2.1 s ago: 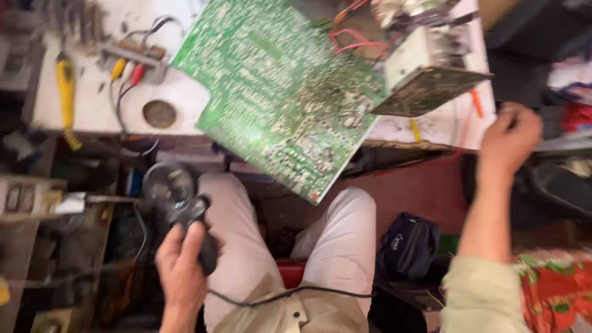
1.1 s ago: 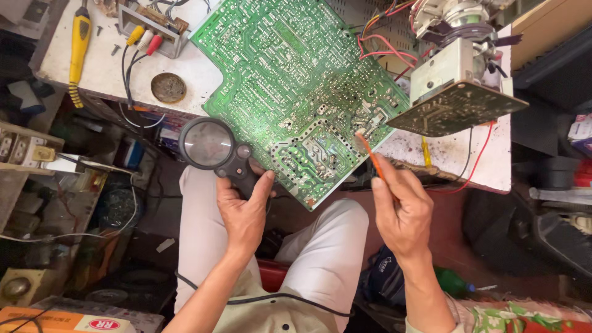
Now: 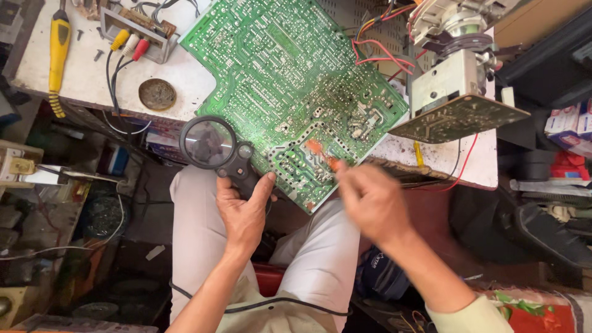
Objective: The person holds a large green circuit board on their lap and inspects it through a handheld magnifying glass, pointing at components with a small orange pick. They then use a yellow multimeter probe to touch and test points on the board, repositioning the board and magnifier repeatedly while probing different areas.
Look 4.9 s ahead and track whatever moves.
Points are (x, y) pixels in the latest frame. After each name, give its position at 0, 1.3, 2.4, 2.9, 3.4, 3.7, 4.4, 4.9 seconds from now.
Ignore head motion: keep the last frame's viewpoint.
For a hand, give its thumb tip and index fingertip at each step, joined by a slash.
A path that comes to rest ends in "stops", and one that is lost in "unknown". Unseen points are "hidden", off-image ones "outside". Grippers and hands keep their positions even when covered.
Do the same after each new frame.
orange toothbrush: (339, 167) (344, 166) (365, 168) (375, 175) (366, 187) (369, 176) (347, 180) (392, 146)
right hand: (343, 161)/(347, 166) (344, 165)/(349, 173) (354, 175)/(361, 191) (361, 183)/(364, 202) (360, 191)/(366, 210) (359, 182)/(364, 199) (361, 169)/(366, 180) (386, 151)/(387, 150)

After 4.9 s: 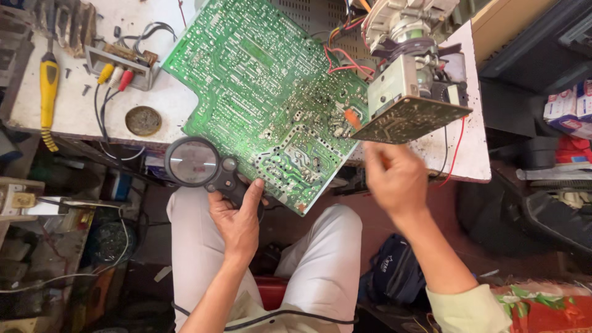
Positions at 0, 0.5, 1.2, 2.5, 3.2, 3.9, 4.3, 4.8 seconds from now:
orange toothbrush: (372, 141) (329, 168) hidden (380, 119) (383, 107) (366, 108) (382, 102) (383, 103)
right hand: (368, 146)/(369, 145) (329, 170)/(336, 181) (373, 138)/(377, 149) (372, 131)/(378, 144) (370, 122)/(370, 122) (366, 116)/(373, 118) (389, 113)/(394, 99) (392, 121)/(397, 110)

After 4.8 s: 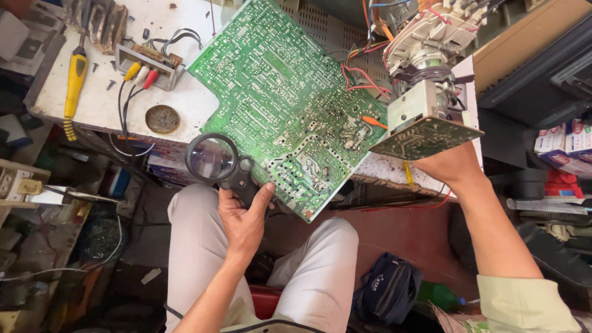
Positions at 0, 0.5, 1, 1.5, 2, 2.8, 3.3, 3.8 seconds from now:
orange toothbrush: (392, 130) (400, 133) (400, 130) (355, 153) (329, 144) (324, 160) (328, 138) (336, 152)
right hand: (399, 148)/(405, 138) (413, 149)/(417, 140) (406, 146)/(410, 135) (360, 151)/(369, 157) (332, 148)/(335, 150) (329, 146)/(341, 161) (327, 138)/(334, 150) (332, 156)/(338, 165)

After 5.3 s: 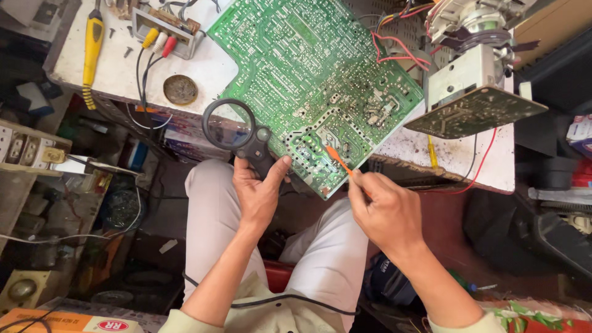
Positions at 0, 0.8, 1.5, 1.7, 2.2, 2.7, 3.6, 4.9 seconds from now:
black magnifying glass: (246, 142) (224, 157) (244, 197) (249, 198) (236, 193) (186, 174) (250, 157) (254, 154)
orange toothbrush: (352, 175) (467, 144) (453, 152) stops
thin yellow probe tool: (432, 152) (432, 152) (342, 211) (316, 237) (315, 235) (337, 218) (340, 155) (345, 155)
left hand: (286, 159)/(268, 148) (264, 169)/(246, 155) (287, 226)/(283, 206) (294, 227)/(287, 217) (287, 222)/(270, 211) (251, 199)/(231, 194) (288, 174)/(275, 170) (291, 173)/(280, 169)
right hand: (351, 176)/(356, 182) (463, 146)/(466, 134) (351, 222)/(349, 213) (319, 242)/(315, 236) (318, 243)/(322, 236) (343, 228)/(339, 221) (337, 157)/(336, 147) (336, 153)/(336, 143)

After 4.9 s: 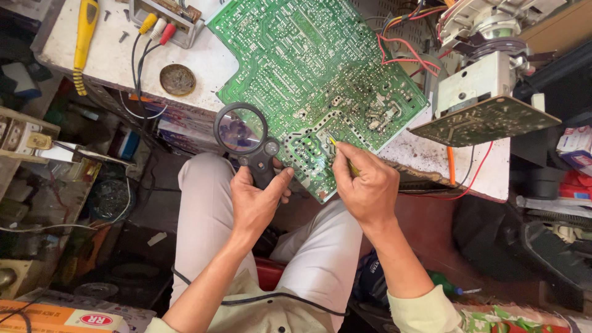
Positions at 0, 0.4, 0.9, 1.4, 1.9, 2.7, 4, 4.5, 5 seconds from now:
thin yellow probe tool: (345, 157) (345, 154) (341, 153) (347, 154) (345, 151) (348, 148) (358, 116) (360, 111) (355, 115)
right hand: (336, 155)/(336, 145) (338, 154)/(338, 144) (337, 153)/(336, 143) (341, 153)/(341, 143) (339, 149)/(339, 139) (341, 148)/(340, 138) (356, 107)/(355, 111) stops

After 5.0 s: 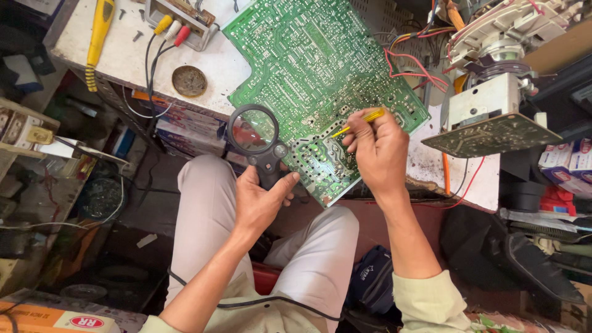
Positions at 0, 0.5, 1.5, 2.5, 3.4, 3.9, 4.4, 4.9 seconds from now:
thin yellow probe tool: (358, 124) (359, 123) (357, 125) (366, 167) (354, 191) stops
right hand: (358, 114)/(354, 118) (354, 116)/(352, 120) (356, 116)/(353, 120) (360, 165)/(368, 157) (344, 177)/(355, 184) stops

